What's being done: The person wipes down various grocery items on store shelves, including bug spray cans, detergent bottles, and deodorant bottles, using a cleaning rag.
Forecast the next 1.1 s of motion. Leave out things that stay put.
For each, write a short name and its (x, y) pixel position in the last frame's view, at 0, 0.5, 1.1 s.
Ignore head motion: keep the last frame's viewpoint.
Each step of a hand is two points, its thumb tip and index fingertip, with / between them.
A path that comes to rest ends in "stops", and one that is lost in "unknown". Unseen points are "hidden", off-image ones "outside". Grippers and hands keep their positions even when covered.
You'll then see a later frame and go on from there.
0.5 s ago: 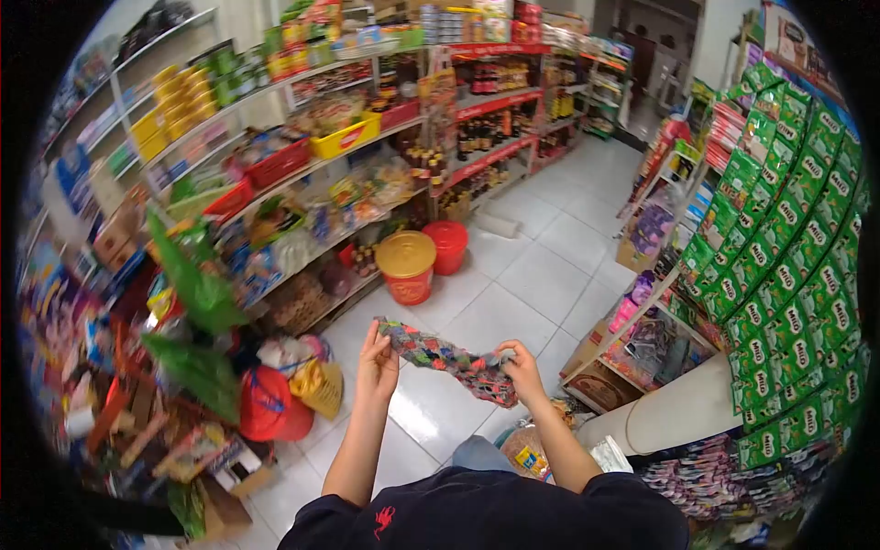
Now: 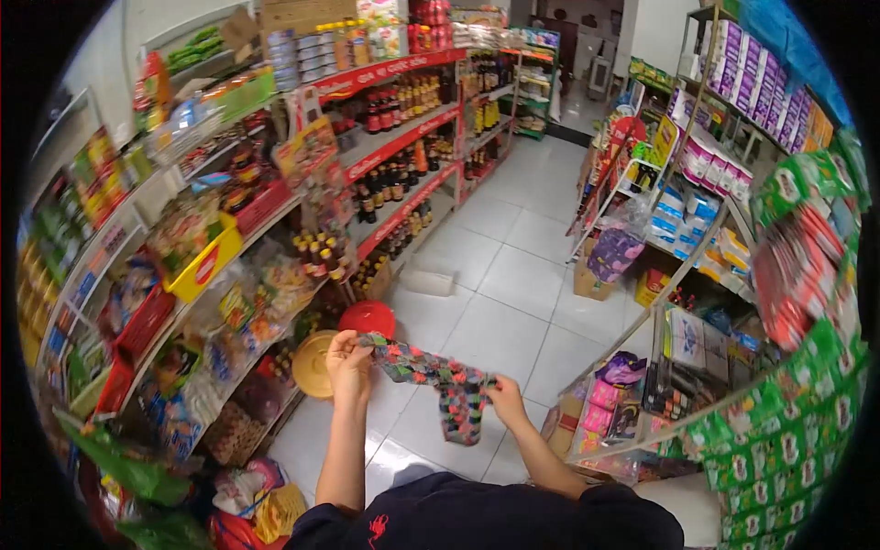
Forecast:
multicolored patterned cleaning rag: (443, 379) (533, 213) (540, 135)
left hand: (367, 348)/(354, 331) (512, 228)/(509, 231) (524, 119)/(526, 120)
right hand: (480, 394)/(477, 389) (545, 204)/(546, 201) (560, 146)/(556, 148)

